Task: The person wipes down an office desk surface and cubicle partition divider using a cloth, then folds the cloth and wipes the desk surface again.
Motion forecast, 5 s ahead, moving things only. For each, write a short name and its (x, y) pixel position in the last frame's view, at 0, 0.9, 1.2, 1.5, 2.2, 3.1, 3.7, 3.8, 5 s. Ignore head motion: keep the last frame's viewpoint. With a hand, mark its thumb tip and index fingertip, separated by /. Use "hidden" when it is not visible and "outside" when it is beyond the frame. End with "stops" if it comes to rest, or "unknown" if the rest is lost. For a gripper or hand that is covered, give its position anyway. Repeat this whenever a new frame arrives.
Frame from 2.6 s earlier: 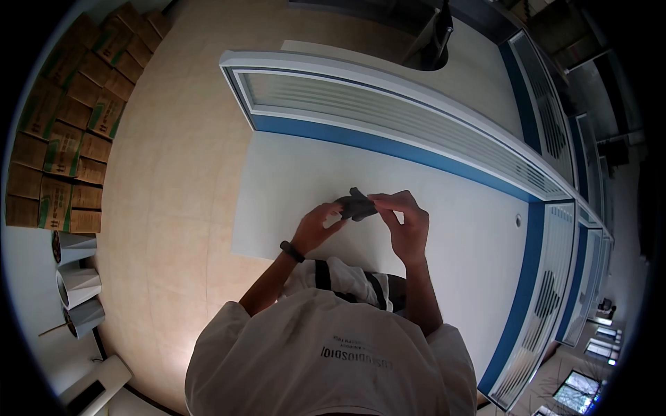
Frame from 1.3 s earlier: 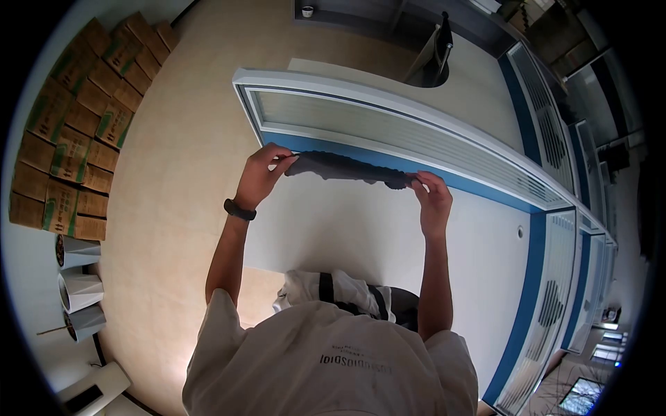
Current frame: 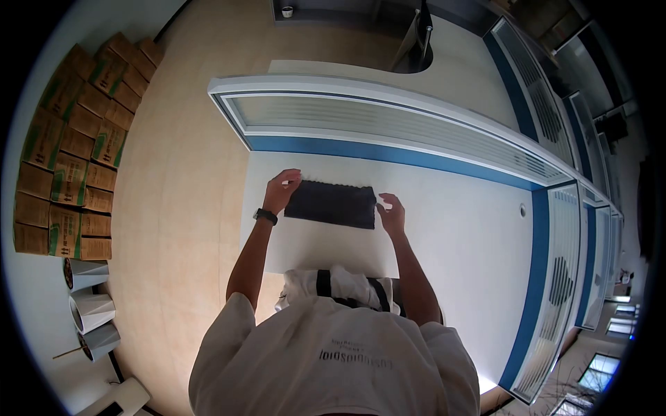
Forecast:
dark gray cleaning cloth: (331, 204) (335, 203) (369, 216) (392, 227) (368, 205) (242, 180) (379, 202) (385, 194) (375, 205)
left hand: (299, 181)/(298, 173) (275, 209)/(271, 202) (273, 210)/(271, 203) (245, 211)/(245, 206) (233, 232)/(237, 238) stops
right hand: (376, 206)/(380, 197) (353, 232)/(353, 212) (385, 246)/(386, 229) (404, 250)/(411, 236) (349, 222)/(359, 202) (241, 197)/(234, 187) (371, 203)/(376, 190) (375, 188)/(383, 179) (368, 221)/(370, 207)

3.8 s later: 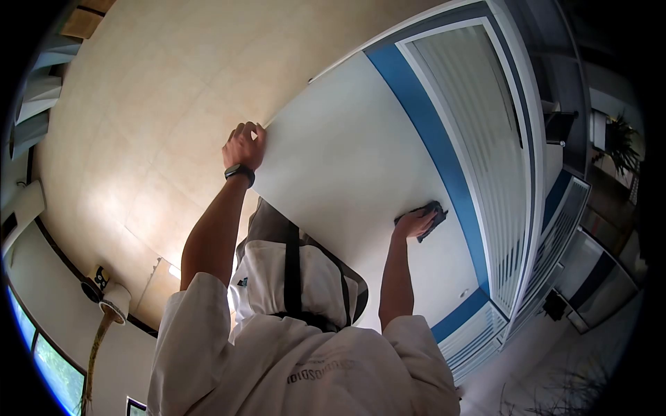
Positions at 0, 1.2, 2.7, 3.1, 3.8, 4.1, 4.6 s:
dark gray cleaning cloth: (425, 219) (414, 226) (280, 186) (379, 281) (389, 301) stops
left hand: (258, 127)/(255, 131) (261, 127)/(256, 132) (230, 164)/(233, 157) (294, 229)/(300, 208) (302, 225)/(319, 214) (306, 211)/(319, 211) (307, 212)/(319, 210)
right hand: (423, 207)/(434, 206) (395, 231)/(408, 223) (257, 216)/(260, 199) (356, 288)/(369, 282) (369, 304)/(382, 301) (370, 305)/(383, 301) (374, 302)/(387, 298)

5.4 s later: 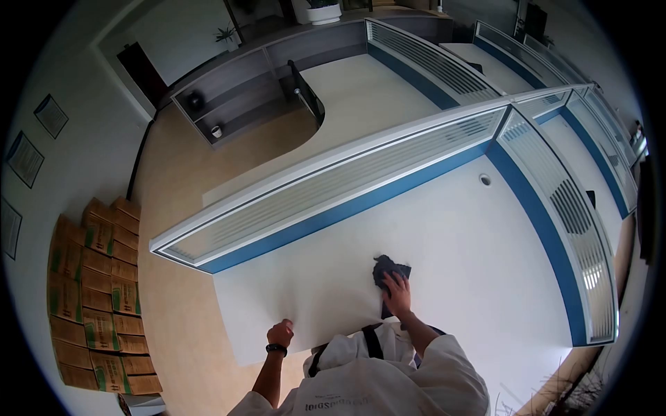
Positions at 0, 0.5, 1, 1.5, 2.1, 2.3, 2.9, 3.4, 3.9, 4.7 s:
dark gray cleaning cloth: (390, 276) (390, 275) (390, 273) (386, 271) (388, 269) (388, 269) (387, 270) (385, 268) (368, 239) (312, 263)
right hand: (384, 293)/(383, 281) (385, 294)/(384, 282) (384, 294)/(383, 282) (383, 288)/(382, 278) (384, 287)/(384, 277) (385, 288)/(384, 277) (385, 288)/(384, 278) (380, 290)/(378, 273) (362, 259)/(358, 242) (316, 280)/(307, 266)

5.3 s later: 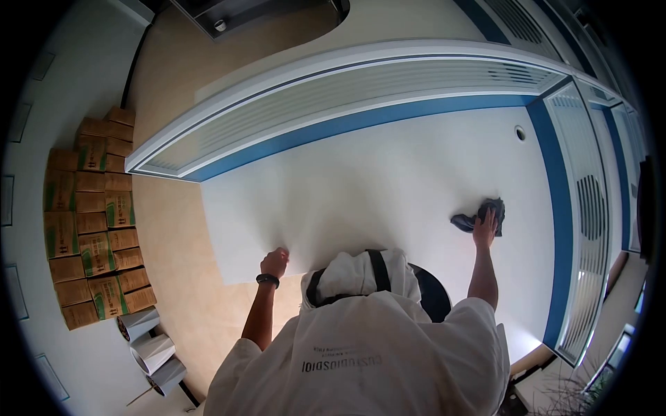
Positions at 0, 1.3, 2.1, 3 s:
dark gray cleaning cloth: (484, 217) (307, 220) (456, 199) (457, 199)
right hand: (477, 217)/(489, 205) (318, 243)/(304, 231) (452, 203)/(460, 193) (454, 203)/(461, 194)

